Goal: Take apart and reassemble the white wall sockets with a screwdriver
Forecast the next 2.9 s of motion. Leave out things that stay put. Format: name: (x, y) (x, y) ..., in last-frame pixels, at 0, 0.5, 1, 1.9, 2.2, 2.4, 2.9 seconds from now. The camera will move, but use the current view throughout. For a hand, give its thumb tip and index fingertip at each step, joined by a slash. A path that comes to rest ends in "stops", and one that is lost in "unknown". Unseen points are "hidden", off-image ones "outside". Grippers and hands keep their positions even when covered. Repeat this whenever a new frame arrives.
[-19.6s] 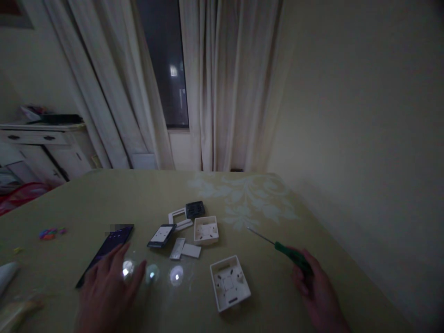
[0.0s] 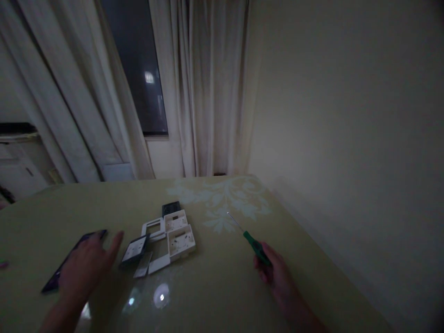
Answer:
green-handled screwdriver: (250, 240) (248, 241) (248, 241) (247, 241) (242, 243) (253, 242) (219, 245)
dark socket plate with white face: (135, 251) (140, 249) (153, 247) (166, 237) (182, 252) (202, 270) (197, 270)
right hand: (260, 241)/(256, 254) (259, 244)/(252, 251) (259, 244)/(253, 252) (258, 244)/(252, 252) (254, 245)/(246, 249) (263, 248)/(261, 243) (206, 257)/(213, 253)

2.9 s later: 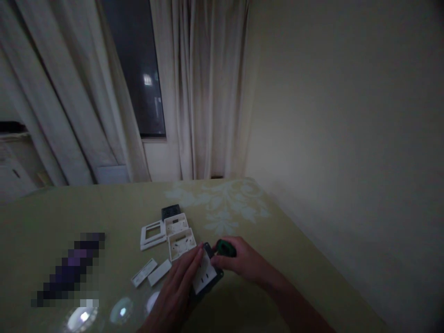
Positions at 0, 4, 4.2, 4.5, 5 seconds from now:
green-handled screwdriver: (222, 248) (247, 279) (241, 278) (238, 273) (232, 266)
dark socket plate with white face: (204, 272) (121, 264) stops
left hand: (193, 277)/(202, 253) (110, 250)/(110, 255) unknown
right hand: (210, 260)/(216, 256) (239, 236)/(234, 249) (241, 235)/(235, 249) (238, 237)/(233, 252) (240, 236)/(239, 243)

